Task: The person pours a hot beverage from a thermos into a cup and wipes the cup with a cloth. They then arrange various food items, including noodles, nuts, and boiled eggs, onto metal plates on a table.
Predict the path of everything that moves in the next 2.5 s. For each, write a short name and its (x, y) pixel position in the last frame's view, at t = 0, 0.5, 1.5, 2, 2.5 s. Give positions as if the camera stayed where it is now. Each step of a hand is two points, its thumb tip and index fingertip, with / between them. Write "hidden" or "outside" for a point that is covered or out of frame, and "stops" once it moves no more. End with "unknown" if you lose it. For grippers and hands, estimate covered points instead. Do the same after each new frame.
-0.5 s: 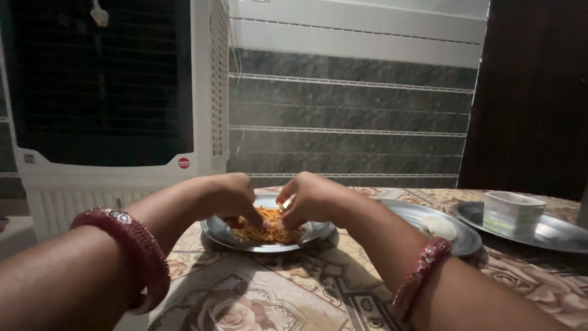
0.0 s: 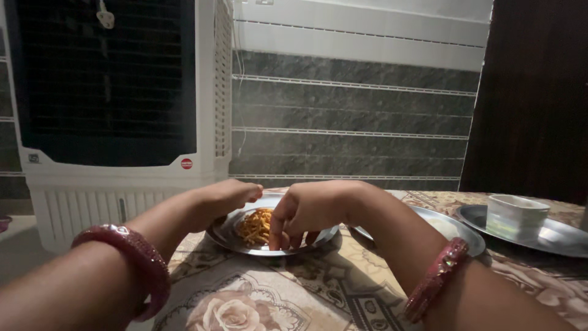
pile of orange noodles: (260, 227) (271, 230) (272, 232) (278, 228) (278, 228)
left hand: (258, 189)/(257, 201) (263, 182)/(264, 207) (289, 185)/(290, 198) (287, 165)/(285, 193) (359, 145)/(351, 176)
right hand: (291, 234)/(274, 247) (288, 218)/(265, 212) (302, 223)/(295, 214) (304, 202)/(298, 187) (418, 194)/(404, 180)

